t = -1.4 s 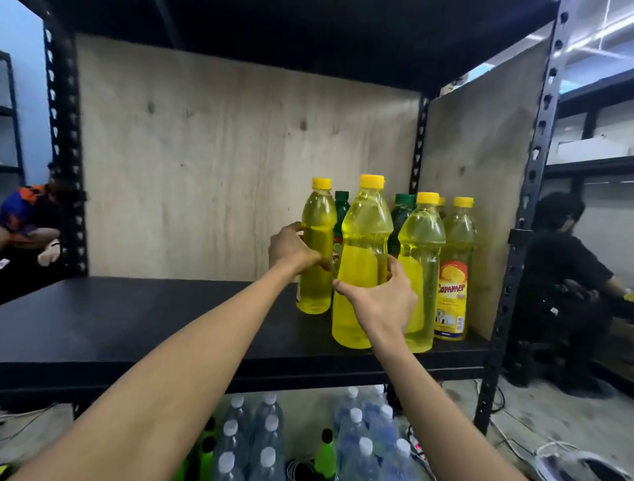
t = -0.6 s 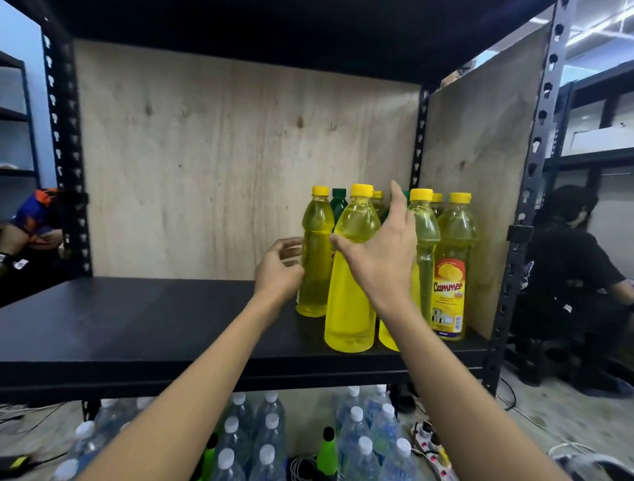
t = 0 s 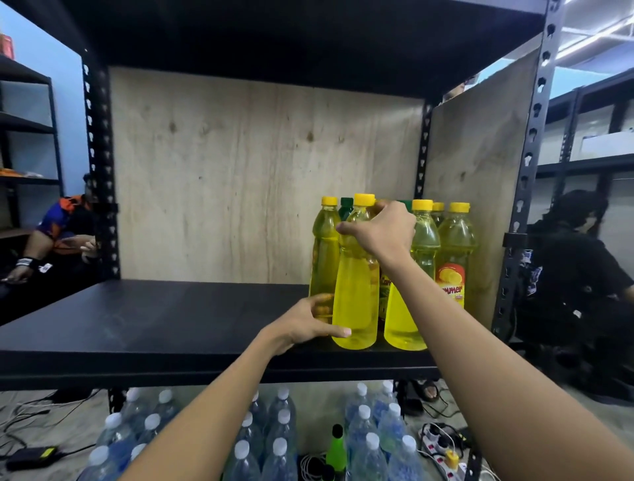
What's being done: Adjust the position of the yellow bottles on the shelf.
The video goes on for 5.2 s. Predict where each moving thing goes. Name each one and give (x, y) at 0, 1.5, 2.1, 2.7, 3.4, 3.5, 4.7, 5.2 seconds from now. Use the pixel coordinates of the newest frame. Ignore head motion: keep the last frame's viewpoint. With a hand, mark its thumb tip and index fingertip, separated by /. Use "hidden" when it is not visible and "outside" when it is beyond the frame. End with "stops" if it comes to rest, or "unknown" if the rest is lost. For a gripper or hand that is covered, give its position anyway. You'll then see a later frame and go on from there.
yellow dish soap bottle: (358, 274) (166, 238) (167, 241) (168, 242) (171, 242) (171, 243) (166, 241) (173, 241)
left hand: (352, 335)/(341, 301) (163, 282)/(168, 258) (166, 281)/(170, 260) (172, 279)/(165, 255) (166, 281)/(167, 263) (164, 284)/(168, 263) (175, 283)/(147, 252) (294, 272)/(290, 253)
right hand: (334, 221)/(364, 227) (146, 199)/(167, 193) (148, 208)/(175, 197) (149, 212)/(173, 201) (153, 212)/(171, 213) (158, 215)/(171, 211) (169, 228)/(193, 215) (315, 212)/(311, 196)

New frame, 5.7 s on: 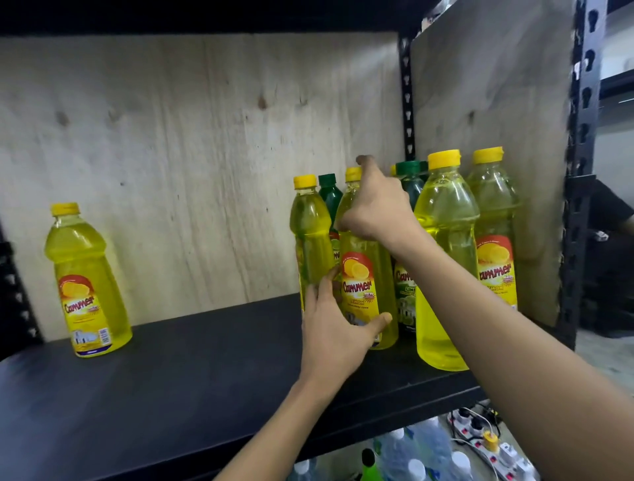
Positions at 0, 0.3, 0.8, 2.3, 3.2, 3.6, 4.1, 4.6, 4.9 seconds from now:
yellow dish soap bottle: (313, 254) (313, 254) (313, 254) (313, 254) (313, 254) (313, 254) (315, 260) (225, 281) (81, 312)
yellow dish soap bottle: (365, 262) (360, 260) (270, 243) (22, 309) (11, 308) stops
left hand: (393, 315)/(342, 264) (393, 323)/(338, 266) (308, 316)/(246, 258) (72, 363)/outside (118, 336)/(62, 280) (322, 319)/(287, 272) (336, 321)/(316, 282) (252, 355)/(237, 311) (123, 412)/(110, 353)
right hand: (344, 221)/(359, 162) (331, 231)/(349, 159) (214, 209)/(236, 123) outside (146, 262)/(158, 208) (278, 239)/(309, 170) (291, 235)/(313, 167) (187, 248)/(216, 167) (28, 274)/(64, 170)

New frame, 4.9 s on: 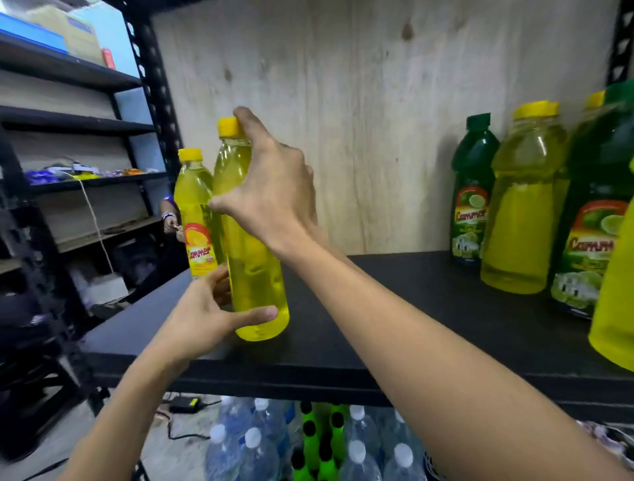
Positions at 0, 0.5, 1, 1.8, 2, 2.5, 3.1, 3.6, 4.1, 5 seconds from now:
yellow dish soap bottle: (248, 233) (165, 251) (162, 251) (149, 251) (143, 252) (144, 251) hidden hidden (143, 255) (143, 255)
yellow dish soap bottle: (618, 288) (618, 288) (618, 288) (618, 288) (618, 288) (618, 288) (618, 288) outside (493, 205) (330, 211)
left hand: (275, 319)/(262, 272) (190, 328)/(188, 284) (171, 324)/(179, 283) (183, 337)/(157, 288) (186, 331)/(140, 289) (191, 326)/(133, 293) (485, 330)/(492, 293) outside (507, 297)/(476, 262) (332, 261)/(326, 234)
right hand: (217, 196)/(241, 108) (124, 218)/(150, 128) (115, 240)/(172, 158) (132, 259)/(167, 217) (139, 258)/(157, 227) (151, 271)/(170, 233) (548, 247)/(565, 198) (620, 190)/outside (451, 169)/(535, 101) (306, 187)/(344, 156)

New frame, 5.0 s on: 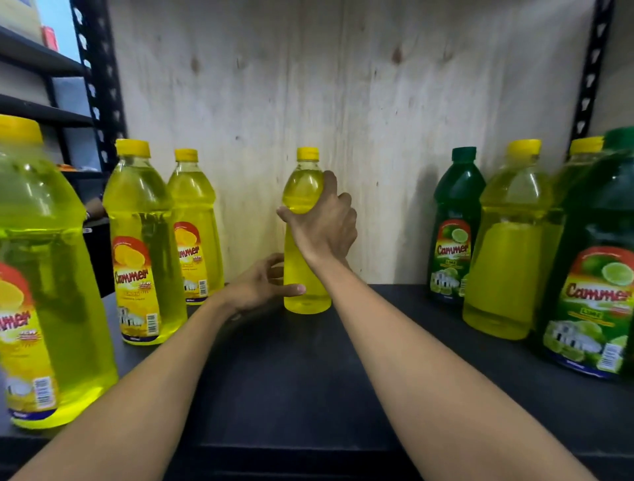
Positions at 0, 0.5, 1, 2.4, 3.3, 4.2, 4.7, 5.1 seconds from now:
yellow dish soap bottle: outside outside outside outside outside outside outside (426, 241)
left hand: (303, 291)/(298, 258) (304, 287)/(291, 255) (323, 286)/(282, 255) (317, 288)/(296, 268) (382, 271)/(391, 254) outside outside/(602, 277) (429, 310)/(386, 258)
right hand: (280, 203)/(327, 173) (279, 206)/(327, 180) (276, 220)/(319, 197) (305, 250)/(319, 220) (427, 215)/(433, 186) outside outside (383, 160)/(434, 137)

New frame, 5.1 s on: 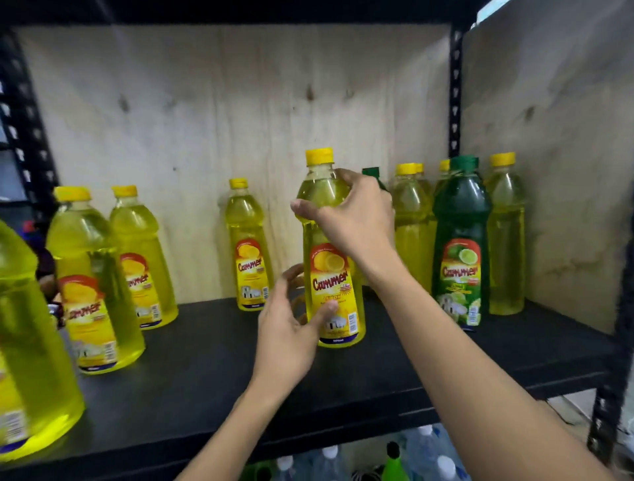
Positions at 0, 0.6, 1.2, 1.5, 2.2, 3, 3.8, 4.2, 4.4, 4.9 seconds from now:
yellow dish soap bottle: (330, 251) (245, 263) stops
yellow dish soap bottle: (410, 233) (410, 233) (410, 233) (410, 233) (410, 233) (402, 244) (362, 260) (284, 283) (257, 288) (222, 296)
left hand: (339, 301)/(308, 266) (250, 304)/(224, 275) (250, 306)/(223, 278) (251, 306)/(222, 277) (404, 276)/(392, 248) (426, 289)/(382, 258) (372, 301)/(340, 248) (313, 342)/(262, 276) (278, 350)/(247, 293) (234, 365)/(217, 302)
right hand: (291, 195)/(331, 172) (208, 215)/(244, 200) (222, 240)/(254, 197) (225, 246)/(255, 201) (404, 229)/(411, 203) (391, 212)/(410, 148) (325, 202)/(346, 169) (225, 207)/(289, 180) (202, 203)/(265, 178) (196, 269)/(229, 206)

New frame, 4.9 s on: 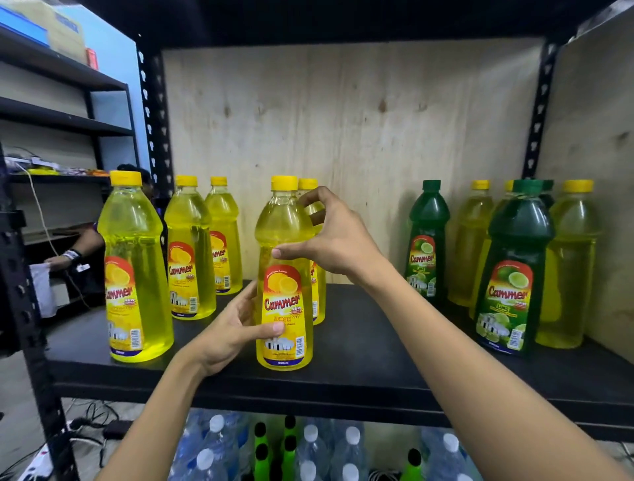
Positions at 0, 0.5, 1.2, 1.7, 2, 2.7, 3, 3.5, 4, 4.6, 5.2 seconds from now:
green dish soap bottle: (426, 243) (426, 243) (430, 243) (428, 241) (405, 240) (410, 242) (425, 240) stops
green dish soap bottle: (514, 270) (514, 270) (514, 270) (514, 270) (514, 270) (514, 270) (514, 270) (516, 268) (499, 264) (416, 251) (413, 255)
left hand: (286, 331)/(279, 281) (300, 341)/(258, 273) (415, 294)/(391, 270) (422, 291)/(409, 269) (411, 289)/(379, 265) (416, 287)/(379, 264) (408, 279)/(376, 241) (511, 345)/(482, 298) (499, 338)/(472, 297) (424, 311)/(397, 285) (425, 317)/(391, 284)
right hand: (269, 250)/(300, 204) (307, 258)/(327, 221) (411, 238)/(449, 216) (422, 242)/(444, 225) (398, 244)/(414, 222) (402, 243)/(414, 221) (399, 257)/(409, 229) (499, 268)/(562, 218) (480, 271)/(544, 205) (409, 263)/(440, 200) (409, 272)/(438, 213)

